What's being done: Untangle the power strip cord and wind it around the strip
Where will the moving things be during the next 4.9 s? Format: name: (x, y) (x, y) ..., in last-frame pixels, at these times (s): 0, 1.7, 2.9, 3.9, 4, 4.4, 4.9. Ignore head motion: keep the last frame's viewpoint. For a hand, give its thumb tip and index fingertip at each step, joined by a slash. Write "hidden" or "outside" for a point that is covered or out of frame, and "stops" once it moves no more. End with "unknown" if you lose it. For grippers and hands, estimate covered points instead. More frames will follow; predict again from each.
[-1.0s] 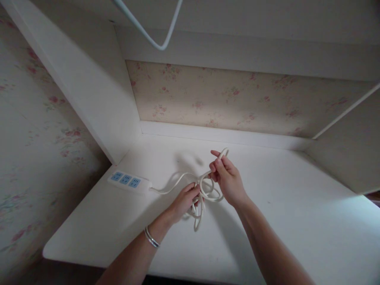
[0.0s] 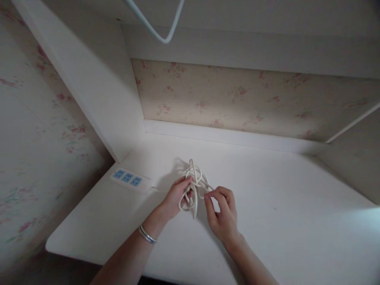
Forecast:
white power strip with cord: (194, 184) (192, 189) (183, 185) (193, 192) (193, 192) (197, 195) (199, 188)
right hand: (208, 199)/(205, 195) (209, 206)/(198, 190) (231, 233)/(232, 247) unknown

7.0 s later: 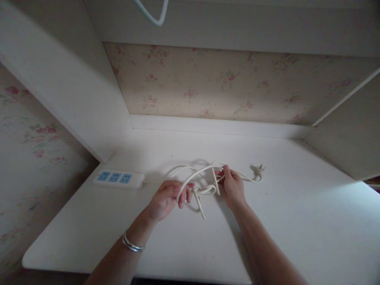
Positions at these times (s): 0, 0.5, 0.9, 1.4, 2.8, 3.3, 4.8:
white power strip with cord: (202, 188) (203, 187) (202, 184) (203, 188) (204, 196) (202, 204) (206, 206)
left hand: (183, 188)/(182, 204) (179, 175)/(189, 175) (174, 179)/(180, 185) (156, 178)/(160, 216) (179, 174)/(177, 185) (174, 170)/(173, 181) (168, 164)/(170, 158)
right hand: (224, 165)/(218, 172) (228, 164)/(222, 169) (229, 164)/(224, 169) (224, 165)/(222, 169) (213, 168)/(212, 177) (207, 175)/(205, 180) (218, 173)/(217, 178)

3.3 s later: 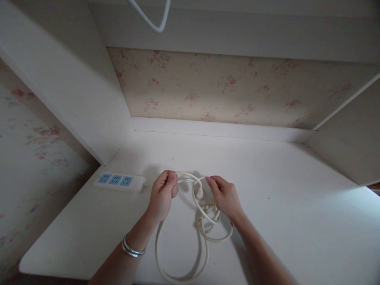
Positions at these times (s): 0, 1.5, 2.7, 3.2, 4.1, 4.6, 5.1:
white power strip with cord: (203, 209) (207, 211) (207, 185) (204, 183) (193, 175) (189, 175) (194, 175)
left hand: (175, 174)/(174, 184) (169, 167)/(171, 161) (209, 261)/(208, 236) (201, 222)/(205, 223) (199, 189)/(199, 193) (186, 185)/(186, 187) (178, 183)/(178, 184)
right hand: (208, 179)/(206, 184) (219, 177)/(218, 182) (223, 195)/(224, 206) (217, 186)/(212, 188) (201, 190)/(194, 185) (228, 174)/(227, 170) (260, 170)/(262, 170)

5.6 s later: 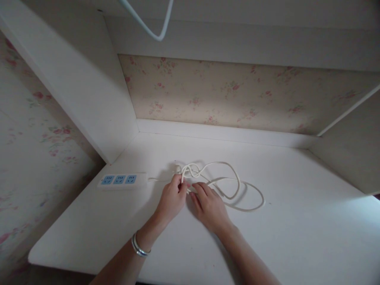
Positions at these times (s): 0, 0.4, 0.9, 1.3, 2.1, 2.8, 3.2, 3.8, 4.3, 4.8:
white power strip with cord: (197, 174) (196, 175) (193, 179) (194, 180) (195, 180) (191, 190) (194, 192) (190, 193) (193, 191) (195, 196)
left hand: (186, 182)/(188, 184) (181, 175)/(181, 176) (177, 172)/(177, 173) (180, 174)/(181, 175) (180, 174)/(181, 172) (178, 177)/(180, 172) (180, 179)/(184, 170) (181, 175)/(186, 177) (185, 177)/(188, 184) (191, 184)/(192, 188)
right hand: (195, 195)/(192, 190) (202, 190)/(198, 192) (212, 190)/(215, 200) (198, 194)/(191, 193) (280, 190)/(270, 199) (255, 172)/(252, 174) (243, 172)/(241, 174) unknown

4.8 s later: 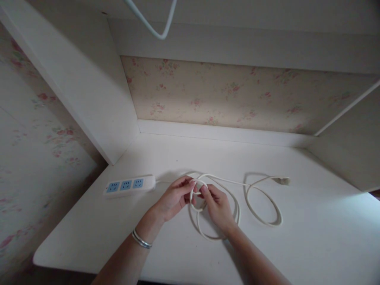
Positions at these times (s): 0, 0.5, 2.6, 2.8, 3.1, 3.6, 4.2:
white power strip with cord: (199, 195) (211, 191) (200, 189) (206, 181) (210, 184) (214, 184) (210, 174)
left hand: (196, 184)/(196, 187) (191, 182)/(188, 195) (194, 184)/(199, 189) (194, 186)/(200, 190) (188, 204)/(195, 211) (172, 209)/(179, 217) (178, 178)/(184, 177)
right hand: (203, 188)/(197, 193) (225, 175)/(217, 181) (206, 181)/(205, 191) (215, 176)/(213, 186) (219, 175)/(219, 184) (231, 173)/(230, 186) (231, 180)/(235, 197)

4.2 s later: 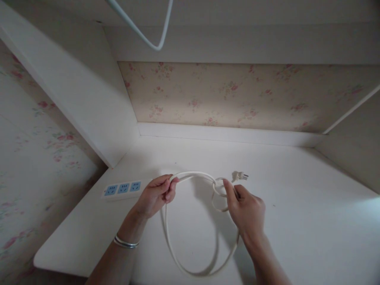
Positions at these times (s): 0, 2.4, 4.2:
white power strip with cord: (205, 177) (202, 177) (200, 195)
left hand: (171, 182)/(178, 180) (183, 182)/(187, 184) (181, 190)/(181, 191)
right hand: (227, 183)/(233, 201) (221, 178)/(217, 179) unknown

